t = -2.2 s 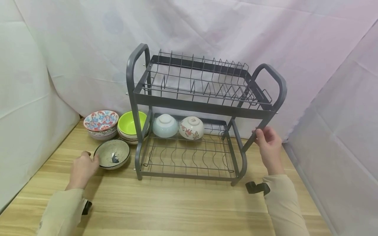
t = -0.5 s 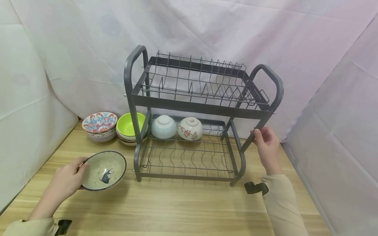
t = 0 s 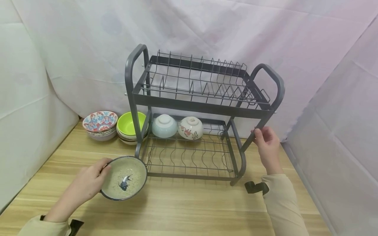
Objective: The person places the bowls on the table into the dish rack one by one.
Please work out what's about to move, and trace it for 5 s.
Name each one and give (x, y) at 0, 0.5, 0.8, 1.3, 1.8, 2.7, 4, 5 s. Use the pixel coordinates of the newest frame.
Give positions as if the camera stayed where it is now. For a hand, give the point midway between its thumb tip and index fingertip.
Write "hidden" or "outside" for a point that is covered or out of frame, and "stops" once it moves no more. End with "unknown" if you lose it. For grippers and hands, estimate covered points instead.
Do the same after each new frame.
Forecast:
beige bowl with blue fish pattern: (124, 178) (149, 186) (159, 188) (177, 192) (182, 191) (185, 188) (213, 141) (217, 128)
left hand: (111, 165) (138, 170) (149, 170) (169, 173) (175, 172) (179, 169) (138, 150) (138, 150)
right hand: (257, 130) (257, 130) (255, 131) (227, 164) (188, 216) (193, 213) (224, 144) (227, 129)

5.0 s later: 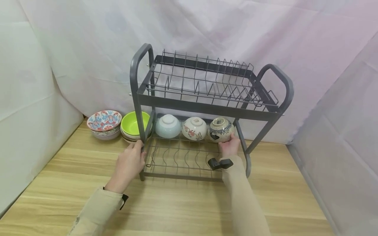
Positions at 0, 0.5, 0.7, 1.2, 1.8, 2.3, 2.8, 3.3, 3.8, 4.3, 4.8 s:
left hand: (142, 150) (142, 150) (142, 150) (142, 150) (142, 151) (142, 151) (142, 151) (143, 151) (142, 150) (124, 125) (121, 127)
right hand: (231, 131) (232, 130) (232, 129) (231, 133) (233, 134) (228, 138) (257, 138) (269, 125) stops

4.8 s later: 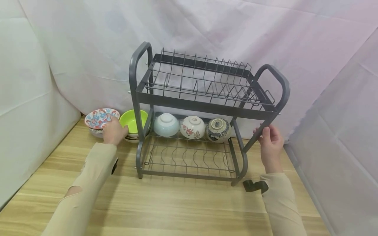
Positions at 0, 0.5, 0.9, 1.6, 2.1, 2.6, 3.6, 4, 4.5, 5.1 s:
lime green bowl: (133, 122) (134, 122) (133, 121) (129, 118) (111, 132) (108, 156) (146, 177) (160, 178) (172, 180) (175, 178)
left hand: (119, 125) (116, 123) (117, 119) (108, 112) (86, 125) (83, 149) (131, 162) (146, 162) (160, 162) (163, 159)
right hand: (264, 125) (264, 125) (264, 125) (264, 125) (264, 125) (264, 125) (263, 125) (243, 141) (179, 200) (185, 197)

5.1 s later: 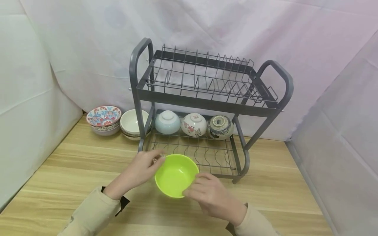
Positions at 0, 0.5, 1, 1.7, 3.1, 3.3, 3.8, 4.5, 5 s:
lime green bowl: (177, 176) (183, 147) (174, 136) (160, 144) (156, 144) stops
left hand: (164, 157) (141, 144) (141, 147) stops
right hand: (187, 195) (192, 159) (181, 141) (165, 146) (155, 154) (155, 153) (193, 156) (272, 122) (267, 122)

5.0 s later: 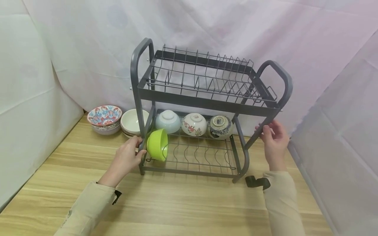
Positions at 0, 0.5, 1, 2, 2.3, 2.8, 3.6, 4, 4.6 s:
plain white bowl: (135, 121) (135, 121) (135, 121) (135, 121) (136, 121) (136, 120) (117, 127) (115, 149) (133, 172)
left hand: (142, 147) (141, 146) (121, 122) (121, 127) (120, 119) (122, 115) (96, 118) (93, 137) (118, 156)

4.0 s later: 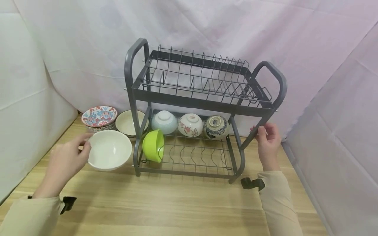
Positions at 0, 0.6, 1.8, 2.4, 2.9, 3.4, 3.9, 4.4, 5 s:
plain white bowl: (109, 151) (128, 174) (170, 187) (171, 182) (176, 159) (175, 145) (170, 146) (167, 146) (165, 146)
left hand: (87, 138) (113, 158) (163, 168) (153, 156) (138, 146) stops
right hand: (262, 125) (262, 125) (179, 209) (178, 203) (184, 172) (183, 148) (176, 147) (169, 150) (164, 152)

